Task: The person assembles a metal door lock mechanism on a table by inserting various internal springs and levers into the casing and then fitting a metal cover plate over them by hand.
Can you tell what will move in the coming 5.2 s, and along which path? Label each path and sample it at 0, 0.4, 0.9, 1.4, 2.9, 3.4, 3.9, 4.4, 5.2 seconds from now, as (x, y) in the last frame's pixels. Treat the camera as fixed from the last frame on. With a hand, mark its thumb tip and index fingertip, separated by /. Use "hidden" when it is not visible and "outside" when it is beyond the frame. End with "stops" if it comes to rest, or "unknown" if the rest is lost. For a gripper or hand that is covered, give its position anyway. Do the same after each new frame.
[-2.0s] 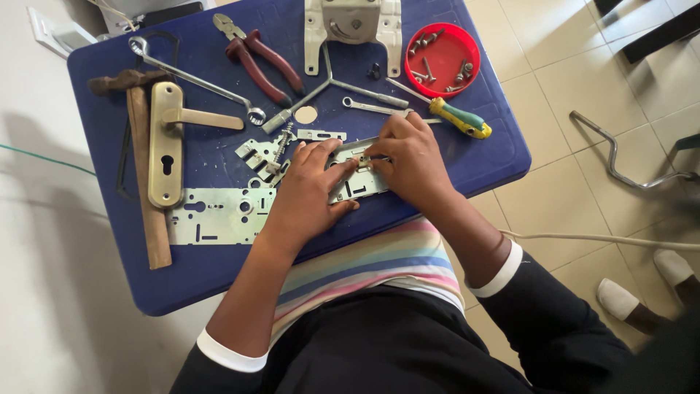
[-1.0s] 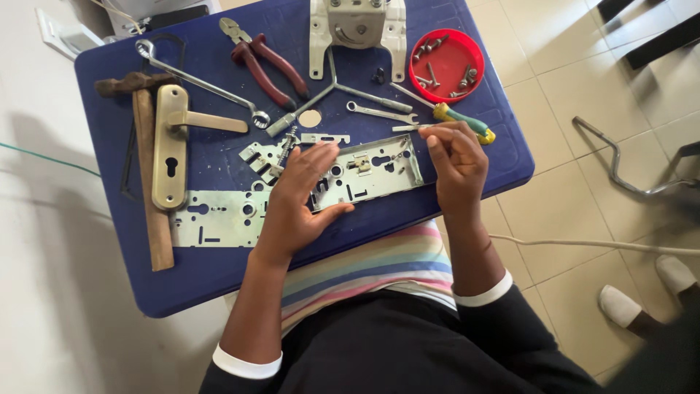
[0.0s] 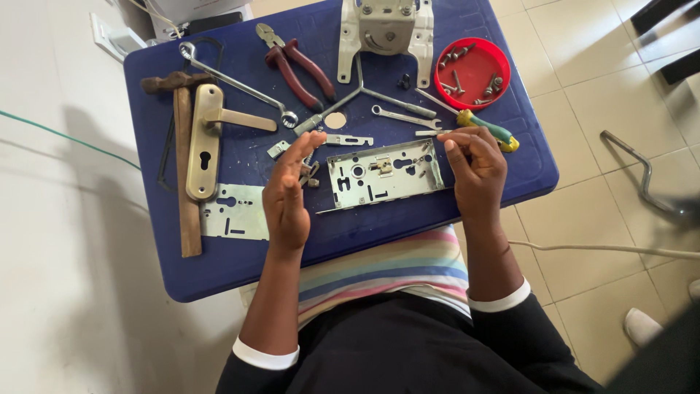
narrow slotted metal lever: (348, 140) (348, 140) (348, 140) (353, 138) (427, 154) (427, 161) (426, 167) (430, 171) (429, 164)
left hand: (288, 180)/(307, 138) (294, 166)/(285, 145) (303, 154)/(295, 131) (339, 149)/(346, 129) (409, 150)/(424, 143) (411, 154)/(416, 127) (413, 174)/(416, 153) (424, 195)/(431, 166) (420, 178)/(425, 154)
right hand: (447, 141)/(443, 139) (446, 142)/(443, 140) (446, 142)/(443, 140) (447, 141)/(444, 138) (450, 137)/(445, 135) (449, 140)/(448, 129) (440, 142)/(442, 131) (422, 150)/(422, 143) (424, 140)/(426, 134)

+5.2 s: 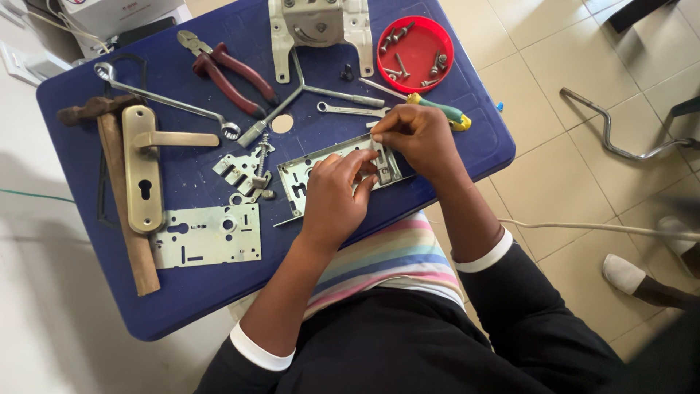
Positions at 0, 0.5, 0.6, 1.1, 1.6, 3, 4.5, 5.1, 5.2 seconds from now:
open metal lock case: (337, 166) (337, 166) (337, 166) (337, 166) (337, 166) (324, 179) (319, 199) stops
narrow slotted metal lever: (382, 164) (382, 164) (382, 164) (381, 167) (380, 173) (373, 186) (370, 193) stops
left hand: (375, 180)/(375, 155) (380, 187)/(378, 156) (384, 190)/(378, 157) (384, 194)/(378, 159) (382, 204)/(373, 186) (378, 212)/(365, 187) (187, 189)/(195, 188) (220, 195)/(218, 192) (225, 196)/(221, 190)
right hand: (378, 138)/(378, 132) (379, 141)/(379, 135) (378, 142)/(377, 136) (376, 143)/(375, 137) (377, 152)/(375, 146) (378, 166)/(370, 157) (382, 147)/(381, 147) stops

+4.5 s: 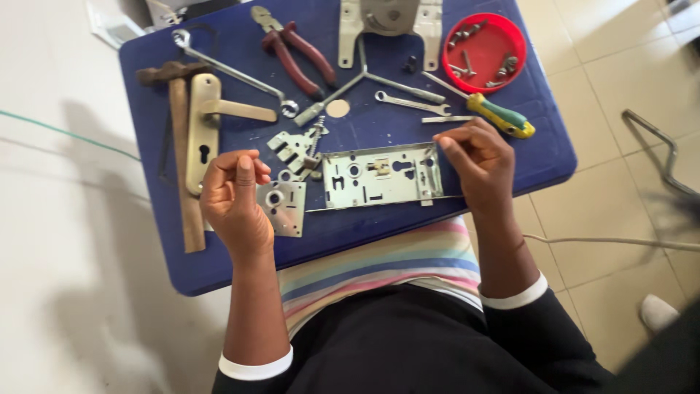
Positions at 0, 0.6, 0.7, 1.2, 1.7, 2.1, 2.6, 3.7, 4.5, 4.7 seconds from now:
three-pronged deadbolt plate: (295, 149) (295, 149) (295, 149) (301, 151) (296, 153) (281, 148) (262, 144) (309, 158) (374, 178) (381, 173)
left hand: (248, 156)/(255, 156) (274, 167)/(273, 163) (279, 168)/(276, 162) (300, 176)/(289, 135) (301, 177)/(282, 128) (273, 177)/(270, 126) (269, 173)/(242, 117) (307, 191)/(280, 139) (372, 212)/(355, 158) (356, 184)/(353, 152)
right hand: (443, 140)/(441, 140) (446, 143)/(445, 143) (446, 143)/(445, 143) (445, 143)/(444, 145) (445, 143)/(444, 146) (445, 142)/(445, 144) (448, 141)/(446, 143) (446, 149)/(449, 146) (408, 150)/(396, 138) (403, 140)/(395, 126)

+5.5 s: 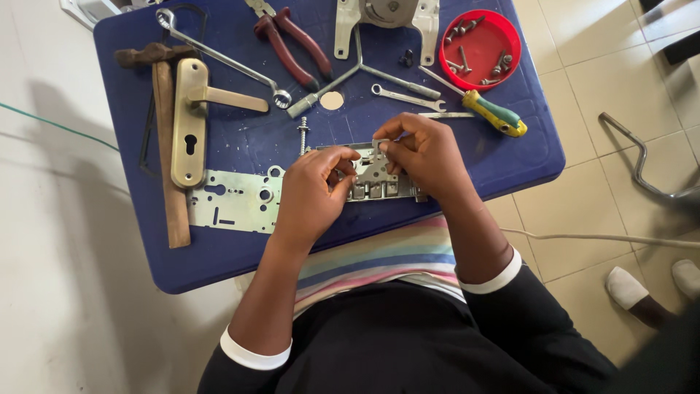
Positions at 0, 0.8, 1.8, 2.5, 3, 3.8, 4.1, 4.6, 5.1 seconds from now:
three-pronged deadbolt plate: (375, 173) (376, 174) (377, 188) (377, 185) (378, 183) (377, 180) (376, 177) stops
left hand: (354, 179)/(356, 156) (363, 196)/(358, 169) (355, 208)/(357, 176) (354, 203)/(357, 185) (354, 203)/(356, 186) (355, 205)/(356, 191) (356, 204)/(357, 188) (353, 203)/(360, 189) (352, 199)/(364, 183)
right hand: (381, 147)/(378, 139) (383, 147)/(383, 141) (379, 160)/(379, 153) (382, 224)/(383, 144) (386, 218)/(386, 151) (385, 212)/(384, 145) (385, 209)/(383, 145) stops

